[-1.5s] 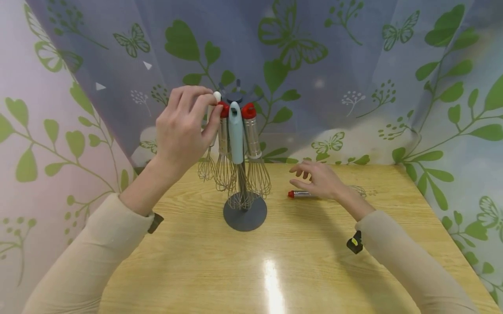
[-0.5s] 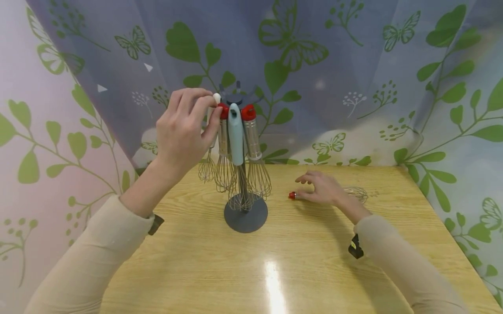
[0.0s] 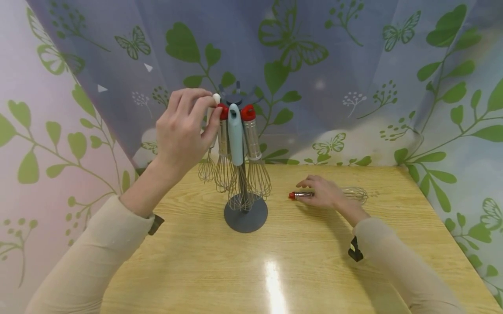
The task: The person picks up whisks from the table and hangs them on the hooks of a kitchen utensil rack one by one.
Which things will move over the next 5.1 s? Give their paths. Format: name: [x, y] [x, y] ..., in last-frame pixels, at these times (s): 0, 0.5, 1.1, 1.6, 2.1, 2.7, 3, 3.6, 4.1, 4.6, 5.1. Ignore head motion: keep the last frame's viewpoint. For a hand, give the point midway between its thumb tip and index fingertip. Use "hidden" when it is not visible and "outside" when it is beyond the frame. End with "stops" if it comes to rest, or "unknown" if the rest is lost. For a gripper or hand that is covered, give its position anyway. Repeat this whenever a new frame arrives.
steel whisk with red cap: [309, 195] [309, 196] [309, 195] [309, 195] [310, 191] [309, 189] [308, 187] [306, 182] [305, 179] [303, 176] [299, 173]
right hand: [295, 191] [295, 194] [298, 194] [298, 194] [299, 191] [298, 187] [297, 185] [294, 181] [293, 176] [293, 171] [288, 166]

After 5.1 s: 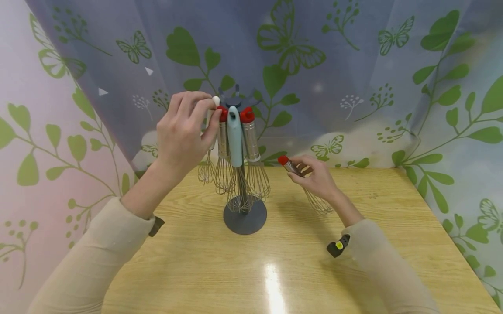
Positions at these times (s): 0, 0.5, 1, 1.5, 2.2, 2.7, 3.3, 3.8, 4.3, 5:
steel whisk with red cap: [298, 174] [295, 170] [294, 165] [292, 159] [291, 153] [291, 146] [290, 136] [286, 126] [284, 122] [287, 116]
right hand: [287, 168] [285, 163] [284, 158] [284, 154] [282, 146] [283, 140] [282, 130] [279, 121] [276, 117] [277, 110]

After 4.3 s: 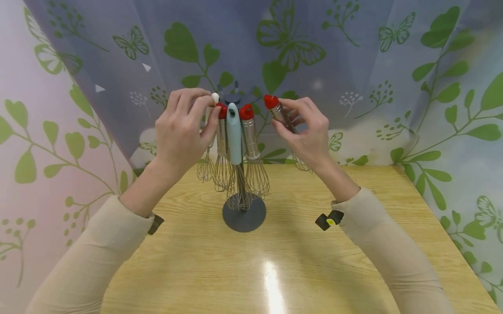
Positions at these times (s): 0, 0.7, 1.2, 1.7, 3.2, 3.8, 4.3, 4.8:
steel whisk with red cap: [284, 120] [286, 113] [283, 114] [281, 115] [274, 120] [270, 124] [266, 126] [262, 126]
right hand: [275, 114] [276, 107] [274, 107] [271, 109] [265, 114] [263, 117] [261, 120] [260, 121]

